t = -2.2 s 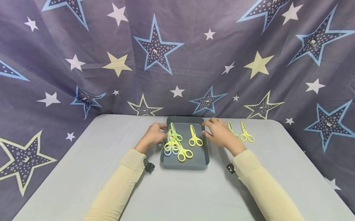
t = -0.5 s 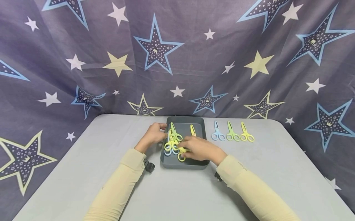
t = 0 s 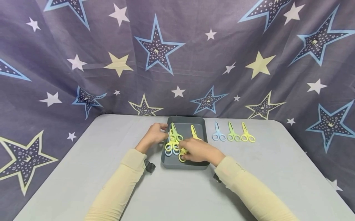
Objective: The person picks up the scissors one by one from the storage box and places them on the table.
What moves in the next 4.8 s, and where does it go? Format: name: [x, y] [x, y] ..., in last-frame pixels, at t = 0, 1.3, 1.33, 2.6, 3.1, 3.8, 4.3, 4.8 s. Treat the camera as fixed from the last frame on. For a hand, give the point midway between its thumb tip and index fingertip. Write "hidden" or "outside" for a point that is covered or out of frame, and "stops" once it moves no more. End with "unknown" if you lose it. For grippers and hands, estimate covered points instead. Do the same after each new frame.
yellow scissors: [183, 152] [183, 150] [183, 150] [182, 145] [183, 137] [189, 136] [198, 131] [213, 128]
right hand: [176, 153] [179, 154] [179, 154] [180, 153] [181, 146] [185, 144] [196, 139] [211, 135]

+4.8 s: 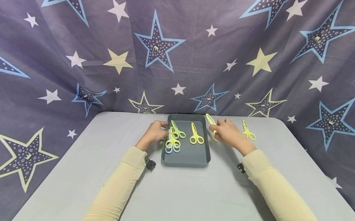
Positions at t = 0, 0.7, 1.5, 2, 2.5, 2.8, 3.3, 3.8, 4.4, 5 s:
yellow scissors: [214, 126] [234, 121] [253, 124] [260, 129] [262, 130] [262, 132] [261, 132] [260, 132] hidden hidden
right hand: [211, 133] [228, 129] [245, 131] [252, 133] [254, 133] [253, 135] [253, 135] [251, 134] [246, 128] [233, 125]

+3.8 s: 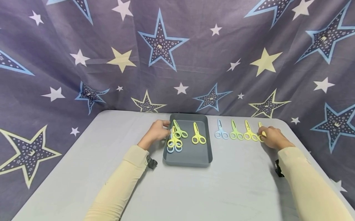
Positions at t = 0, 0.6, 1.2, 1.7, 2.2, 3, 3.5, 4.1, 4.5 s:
right hand: [254, 135] [249, 129] [236, 125] [221, 124] [209, 125] [190, 131] [182, 137] [180, 140] [178, 142]

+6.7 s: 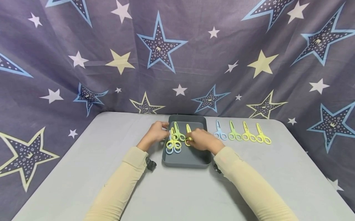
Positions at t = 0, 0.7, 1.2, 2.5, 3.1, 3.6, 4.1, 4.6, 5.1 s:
yellow scissors: [190, 135] [187, 135] [188, 135] [190, 132] [193, 132] [199, 131] [210, 131] [222, 133] [223, 140]
right hand: [182, 140] [183, 140] [184, 141] [184, 139] [188, 139] [195, 139] [205, 139] [214, 141] [215, 148]

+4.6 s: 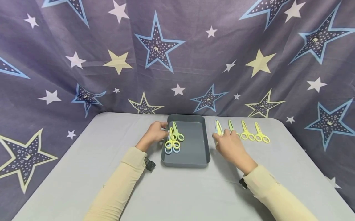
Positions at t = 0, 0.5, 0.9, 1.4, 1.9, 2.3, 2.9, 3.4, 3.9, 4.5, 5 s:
yellow scissors: [220, 133] [222, 140] [221, 144] [221, 147] [221, 148] [221, 149] [222, 157] stops
right hand: [213, 141] [214, 147] [213, 151] [213, 154] [214, 156] [214, 155] [210, 142] [198, 133] [188, 134] [179, 138] [173, 144]

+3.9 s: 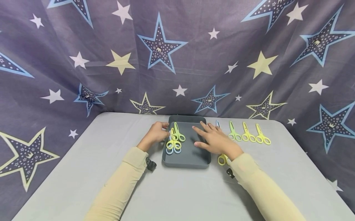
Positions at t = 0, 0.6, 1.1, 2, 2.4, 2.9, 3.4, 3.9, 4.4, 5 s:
yellow scissors: [174, 141] [174, 141] [174, 141] [173, 140] [177, 139] [181, 138] stops
green scissors: [177, 134] [177, 134] [177, 134] [178, 132] [181, 131] [187, 131] [191, 132] stops
right hand: [189, 134] [180, 139] [175, 144] [170, 151] [172, 150] [177, 148] [178, 148] [178, 144] stops

